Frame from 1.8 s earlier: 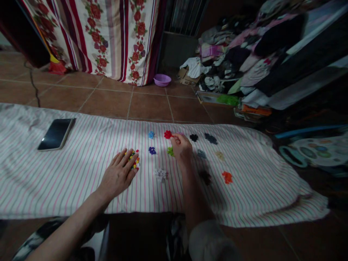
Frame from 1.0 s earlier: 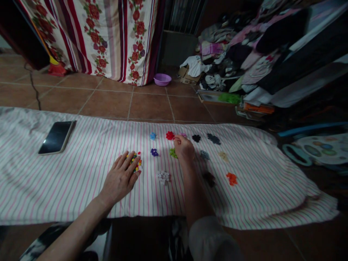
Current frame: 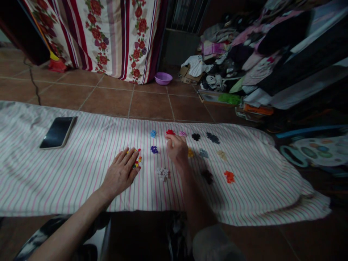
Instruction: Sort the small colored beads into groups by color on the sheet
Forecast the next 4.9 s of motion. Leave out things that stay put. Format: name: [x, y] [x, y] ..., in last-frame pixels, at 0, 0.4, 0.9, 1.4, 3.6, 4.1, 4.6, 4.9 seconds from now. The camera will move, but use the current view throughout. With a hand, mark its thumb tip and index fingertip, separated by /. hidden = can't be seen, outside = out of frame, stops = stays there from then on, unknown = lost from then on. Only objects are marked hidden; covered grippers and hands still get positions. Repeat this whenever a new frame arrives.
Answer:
right hand: [171, 141]/[164, 138] [146, 156]/[141, 156] [142, 158]/[138, 158] [145, 155]/[142, 156] unknown

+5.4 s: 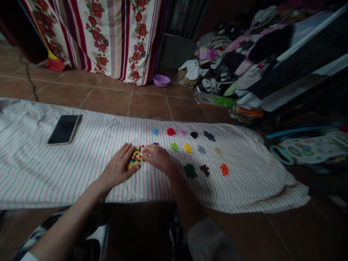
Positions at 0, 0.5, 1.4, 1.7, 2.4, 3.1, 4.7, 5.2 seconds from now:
yellow bead: hidden [142, 149] [153, 147] [160, 147] [188, 146] hidden hidden hidden
left hand: [137, 167]/[135, 148] [139, 167]/[136, 148] [148, 159]/[148, 147] [147, 155]/[147, 146] stops
right hand: [144, 156]/[143, 156] [146, 152]/[143, 152] [154, 148]/[151, 146] [161, 149]/[157, 147] [191, 147]/[188, 144] [195, 150]/[189, 147] [172, 145]/[166, 142] [144, 157]/[139, 157]

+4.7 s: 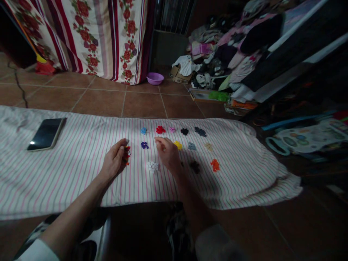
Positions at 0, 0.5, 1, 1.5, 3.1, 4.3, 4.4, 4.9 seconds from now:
red bead: hidden hidden hidden [127, 155] [165, 130] [164, 132] hidden hidden
right hand: [159, 143]/[153, 140] [131, 157]/[127, 157] [129, 157]/[126, 156] [130, 157]/[126, 157] [167, 133]/[164, 130] [169, 136]/[164, 135] [169, 136]/[164, 135] [172, 137]/[166, 136]

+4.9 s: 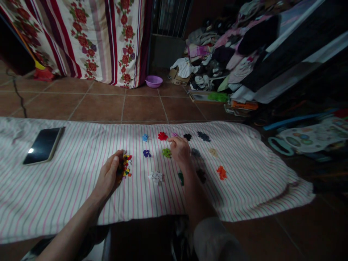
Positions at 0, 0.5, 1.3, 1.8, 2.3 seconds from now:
white bead: hidden hidden [129, 164] [132, 162] [136, 160]
right hand: [174, 143]/[168, 142] [146, 155]/[142, 156] [130, 166]/[130, 165] [135, 164]/[133, 166] [139, 162]/[137, 164]

